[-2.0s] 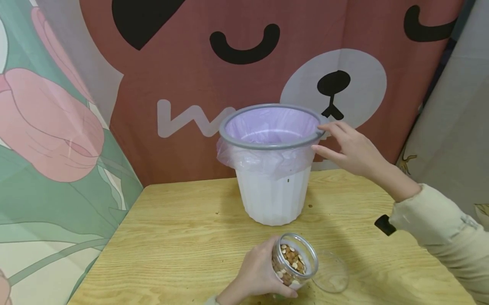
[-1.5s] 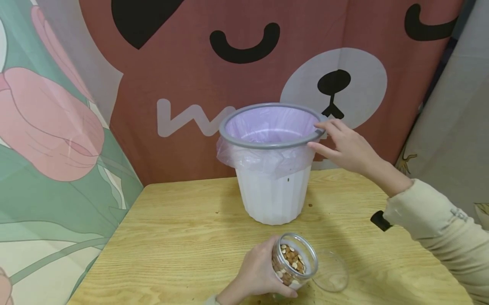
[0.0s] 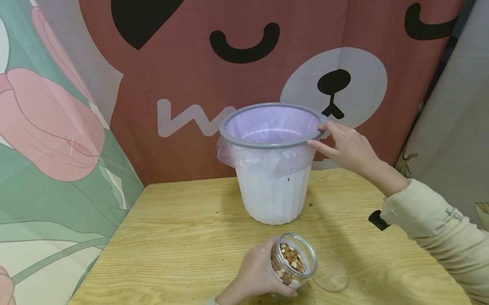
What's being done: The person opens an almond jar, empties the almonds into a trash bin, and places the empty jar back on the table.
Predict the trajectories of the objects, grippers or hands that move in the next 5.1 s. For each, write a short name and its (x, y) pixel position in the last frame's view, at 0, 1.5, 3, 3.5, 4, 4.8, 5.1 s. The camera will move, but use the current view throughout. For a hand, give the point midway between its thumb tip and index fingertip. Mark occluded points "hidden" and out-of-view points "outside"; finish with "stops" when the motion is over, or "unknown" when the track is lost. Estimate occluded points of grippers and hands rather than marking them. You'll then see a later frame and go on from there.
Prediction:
clear plastic almond jar: (290, 266) (277, 236) (269, 198) (267, 185) (262, 170) (250, 137) (246, 131)
left hand: (294, 264) (284, 235) (274, 198) (272, 184) (267, 169) (254, 136) (250, 128)

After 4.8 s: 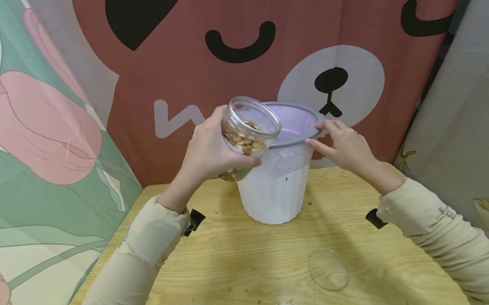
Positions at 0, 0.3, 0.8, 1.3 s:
clear plastic almond jar: (246, 137) (242, 131) (236, 125) hidden
left hand: (250, 136) (246, 128) (240, 121) unknown

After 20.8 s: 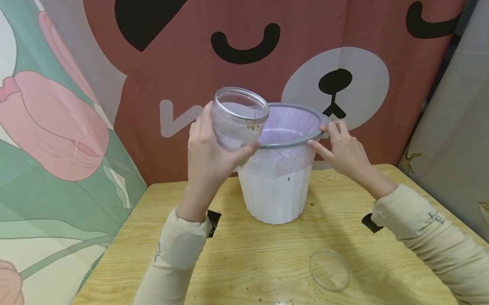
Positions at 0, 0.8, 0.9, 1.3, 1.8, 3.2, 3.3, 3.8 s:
clear plastic almond jar: (238, 124) (241, 145) (243, 146) (247, 149) (248, 150) (246, 156) stops
left hand: (239, 122) (247, 138) (249, 139) (252, 142) (250, 145) stops

